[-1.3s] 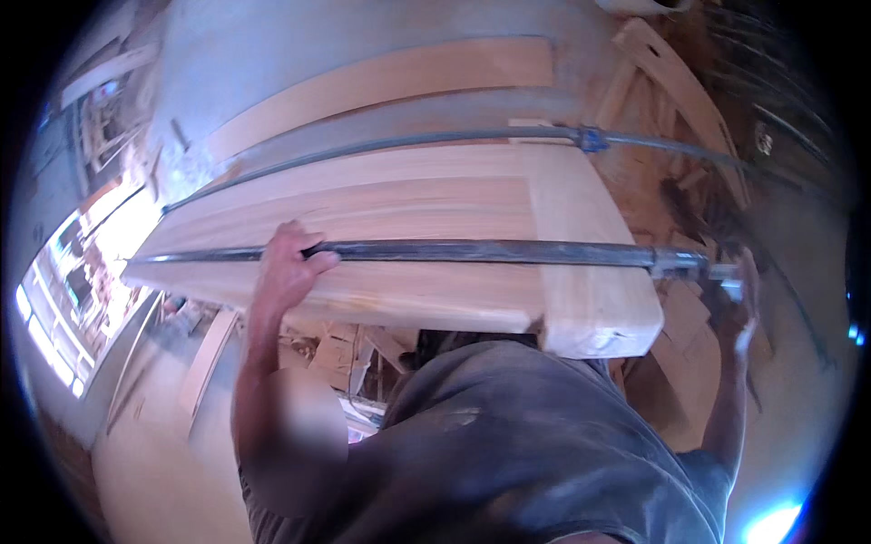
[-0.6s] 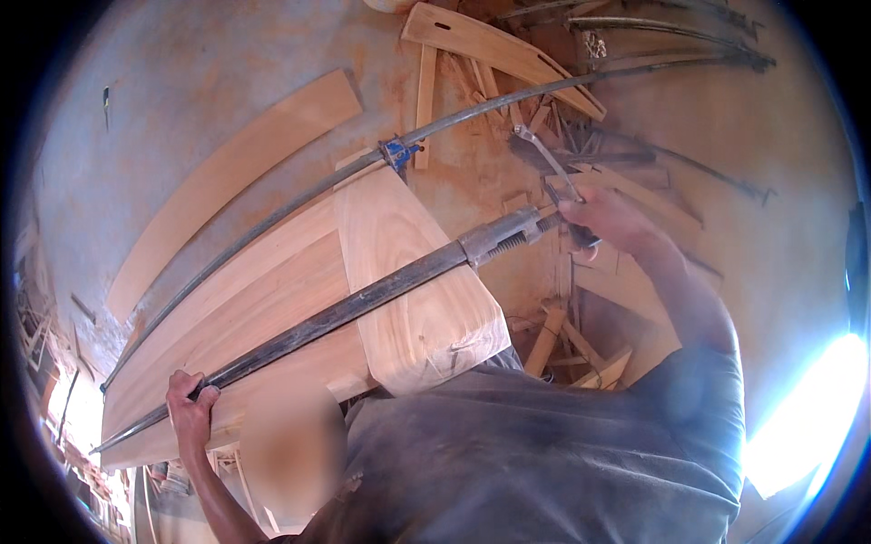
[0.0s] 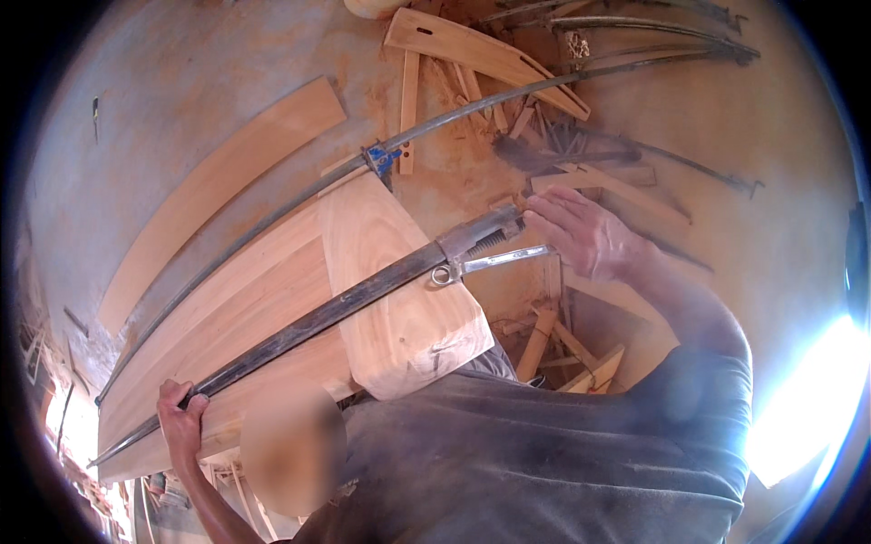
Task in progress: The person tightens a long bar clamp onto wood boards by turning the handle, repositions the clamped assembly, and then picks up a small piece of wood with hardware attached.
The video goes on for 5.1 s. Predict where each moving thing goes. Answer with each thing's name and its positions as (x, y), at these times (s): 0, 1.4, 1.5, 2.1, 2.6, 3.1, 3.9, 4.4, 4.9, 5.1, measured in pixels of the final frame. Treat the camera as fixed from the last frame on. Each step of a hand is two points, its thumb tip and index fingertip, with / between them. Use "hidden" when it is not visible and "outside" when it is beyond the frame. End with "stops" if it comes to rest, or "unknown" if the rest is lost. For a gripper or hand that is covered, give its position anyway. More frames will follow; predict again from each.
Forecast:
metal ring wrench: (501, 258) (510, 233) (514, 237) (556, 249) (672, 223) (472, 182) (471, 189) (555, 145) (527, 183) (516, 179)
long dark steel bar clamp: (343, 305) (325, 288) (327, 293) (322, 312) (330, 320) (303, 329) (197, 390) (226, 380) (273, 353) (270, 355)
large wooden panel assembly: (293, 299) (260, 288) (263, 293) (263, 297) (263, 300) (271, 306) (182, 367) (215, 356) (253, 329) (243, 332)
left hand: (200, 403)/(189, 394) (187, 374)/(181, 388) (184, 376)/(182, 391) (185, 373)/(186, 396) (205, 391)/(188, 387) (213, 390)/(198, 395) (486, 270)/(469, 238) (475, 263)/(472, 253) stops
right hand: (560, 242)/(533, 216) (509, 260)/(506, 273) (515, 270)/(510, 281) (566, 288)/(561, 280) (603, 229)/(607, 214) (508, 216)/(507, 213) (516, 199)/(509, 196) (562, 185)/(559, 196) (563, 216)/(541, 217) (554, 222)/(536, 214)

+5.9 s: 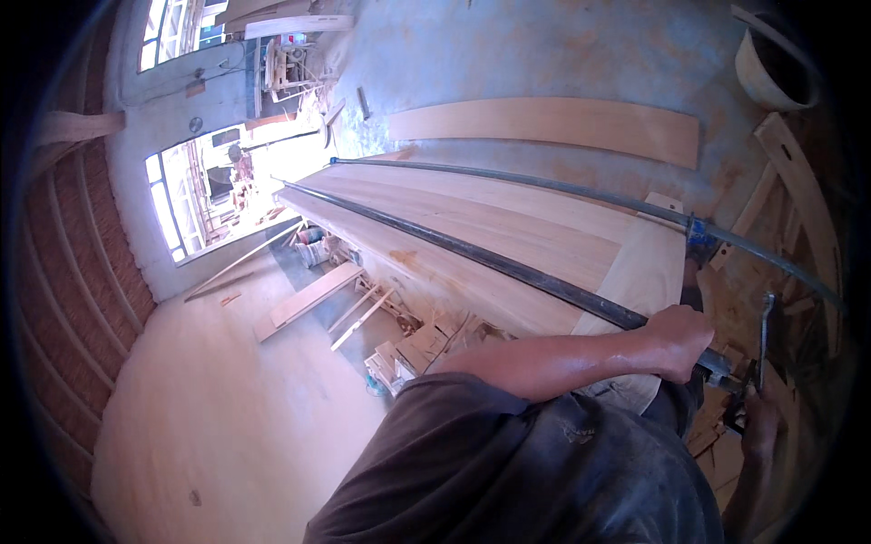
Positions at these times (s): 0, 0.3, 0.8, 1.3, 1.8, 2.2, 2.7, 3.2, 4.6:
metal ring wrench: (764, 347) (777, 392) (719, 357) (716, 343) (707, 368) (705, 393) (704, 392) (699, 398) (720, 334)
long dark steel bar clamp: (476, 254) (560, 300) (559, 287) (551, 283) (553, 287) (562, 289) (636, 317) (698, 345) (618, 314)
large wooden panel assembly: (490, 235) (565, 271) (597, 270) (591, 273) (594, 276) (593, 273) (631, 352) (622, 366) (638, 291)
left hand: (677, 366)/(682, 355) (669, 379)/(668, 364) (666, 366)/(671, 339) (662, 360)/(666, 335) (666, 364)/(672, 338) (665, 368)/(672, 339) (687, 384)/(689, 365) (687, 374)/(690, 346) (689, 384)/(695, 350)
right hand: (748, 391)/(746, 369) (748, 408)/(755, 397) (708, 363)/(705, 364) (713, 340)/(716, 337) (700, 382)/(690, 381) (690, 415)/(683, 413) (692, 416)/(688, 411) (672, 435)/(680, 419) (735, 258)/(731, 267)

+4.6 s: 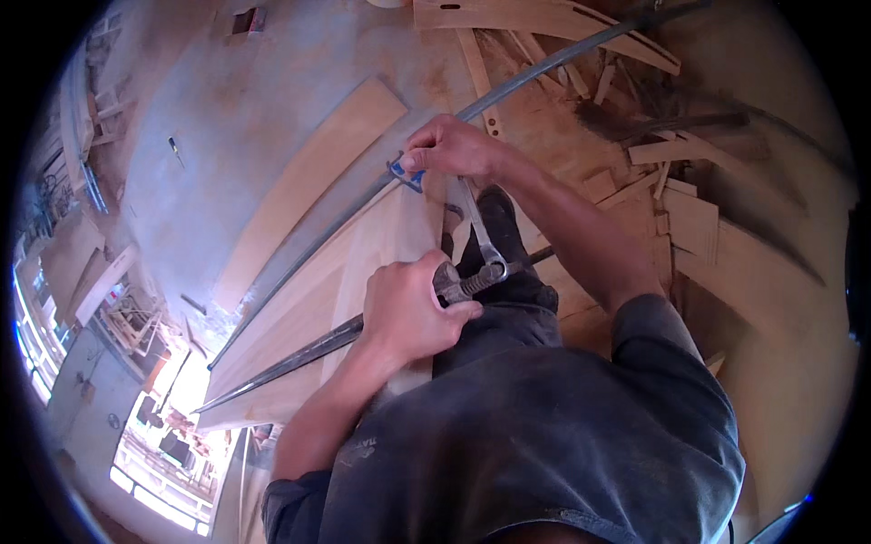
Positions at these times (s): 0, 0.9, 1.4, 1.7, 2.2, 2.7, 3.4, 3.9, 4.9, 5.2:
metal ring wrench: (478, 224) (559, 261) (567, 246) (551, 261) (541, 310) (522, 351) (468, 322) (521, 140) (601, 177) (565, 269)
long dark steel bar clamp: (327, 344) (312, 338) (311, 337) (301, 347) (343, 408) (328, 411) (292, 392) (305, 330) (471, 240) (290, 378)
large wooden panel assembly: (310, 320) (283, 353) (298, 384) (302, 392) (318, 411) (311, 417) (293, 395) (309, 371) (290, 363) (296, 385)
left hand: (472, 308)/(444, 278) (484, 292)/(455, 258) (456, 329)/(412, 288) (441, 326)/(407, 294) (407, 344)/(379, 338) (398, 359)/(392, 359) (394, 350)/(393, 343) (409, 345)/(403, 340) (412, 329)/(408, 322) (399, 336)/(404, 326)
right hand: (406, 166)/(418, 172) (579, 287)/(573, 317) (582, 290)/(575, 303) (560, 313)/(560, 274) (554, 340)/(580, 312) (578, 398)/(576, 386) (444, 307)/(501, 298) (369, 77)/(413, 38) (647, 211)/(640, 192) (592, 309)/(596, 292)

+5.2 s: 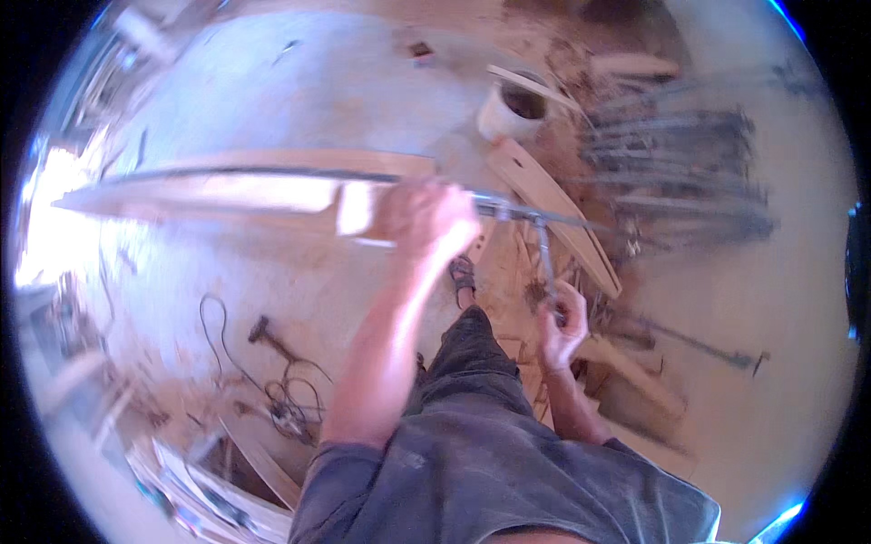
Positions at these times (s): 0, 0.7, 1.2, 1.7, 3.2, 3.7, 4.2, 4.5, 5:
metal ring wrench: (546, 258) (543, 250) (554, 222) (563, 209) (414, 105) (237, 112) (150, 131) (115, 151) (84, 169)
long dark steel bar clamp: (293, 173) (388, 171) (356, 171) (332, 175) hidden hidden (76, 193) stops
large wooden panel assembly: (265, 194) (302, 191) (304, 197) (295, 205) (73, 448) hidden hidden hidden hidden
left hand: (454, 199)/(445, 209) (451, 196)/(443, 202) (455, 205)/(450, 208) (455, 213)/(452, 209) outside unknown
right hand: (545, 304)/(556, 285) (574, 309)/(567, 314) (615, 212)/(613, 239) (621, 170)/(617, 189) (405, 152)/(409, 144) (252, 143)/(253, 146) (158, 151)/(159, 153) (120, 169)/(121, 170) (85, 184)/(87, 184)

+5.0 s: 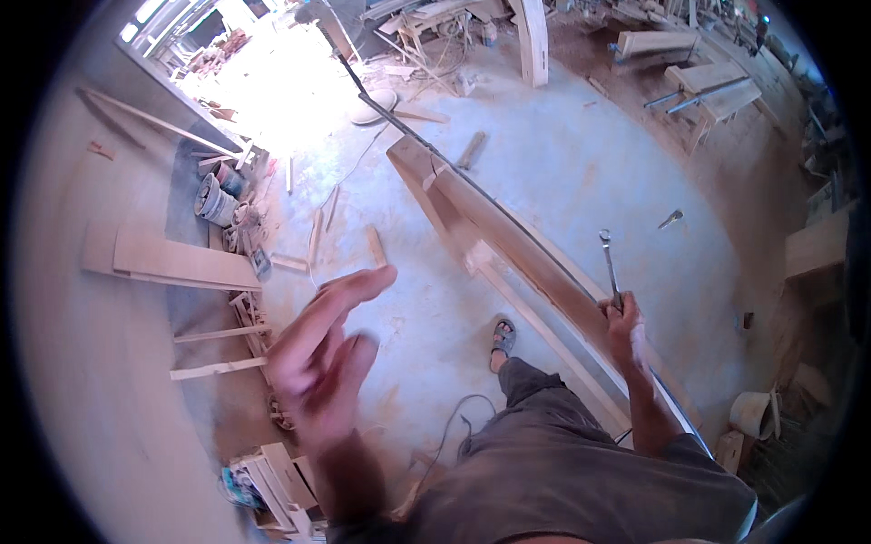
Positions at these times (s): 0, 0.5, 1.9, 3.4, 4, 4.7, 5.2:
metal ring wrench: (611, 269) (551, 225) (593, 263) (565, 254) (557, 245) (554, 231) (559, 209)
large wooden panel assembly: (538, 272) (499, 212) (480, 297) (539, 336) (556, 325) (579, 311) (670, 413)
left hand: (362, 342)/(352, 282) (406, 217)/(392, 190) (414, 186)/(431, 187) (419, 173)/(428, 167) (428, 166)/(438, 160) (427, 180)/(437, 173) (459, 198)/(465, 189)
right hand: (609, 305)/(608, 305) (550, 254)/(549, 254) (570, 276)/(570, 278) (555, 271)/(560, 266) (553, 266)/(559, 260) (550, 265)/(557, 261) (545, 270)/(555, 268)

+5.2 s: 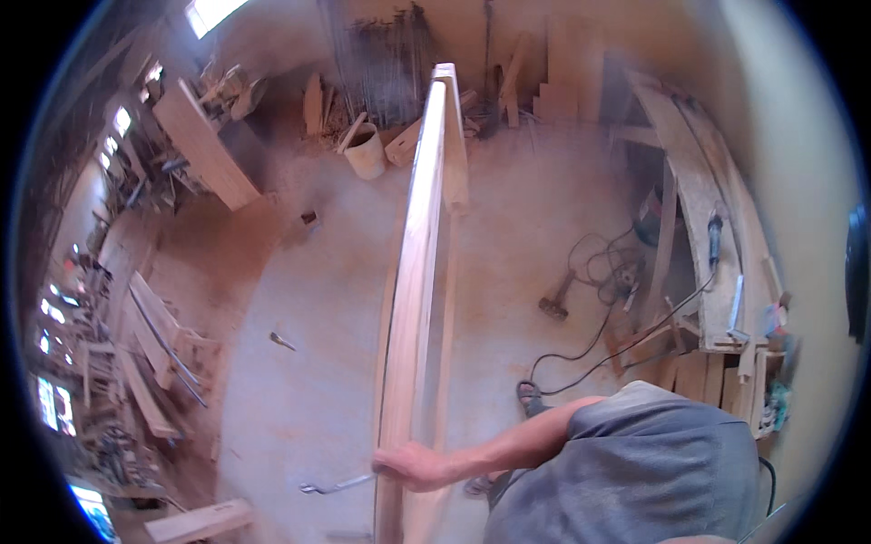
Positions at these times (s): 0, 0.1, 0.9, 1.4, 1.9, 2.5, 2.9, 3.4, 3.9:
metal ring wrench: (342, 486) (395, 462) (557, 127) (519, 79) (480, 86) (455, 59) (456, 54) (456, 47) (454, 39)
long dark steel bar clamp: (406, 238) (406, 238) (406, 238) (406, 238) (406, 238) (406, 238) (439, 67) (440, 74) (443, 65)
large wooden panel assembly: (415, 299) (429, 274) (402, 277) (402, 277) (459, 73) (444, 69) (447, 70) (451, 83) (450, 78)
left hand: (394, 541)/(383, 540) (382, 536)/(374, 536) (407, 211)/(393, 203) (441, 69)/(426, 70) (451, 65)/(436, 71) (454, 67)/(444, 73) stops
right hand: (395, 466)/(388, 460) (435, 450)/(428, 445) (567, 143)/(567, 147) (527, 86)/(528, 88) (488, 88)/(489, 91) (470, 55)/(464, 58) (473, 48)/(461, 50) (463, 43)/(456, 43) (449, 28)/(449, 31)

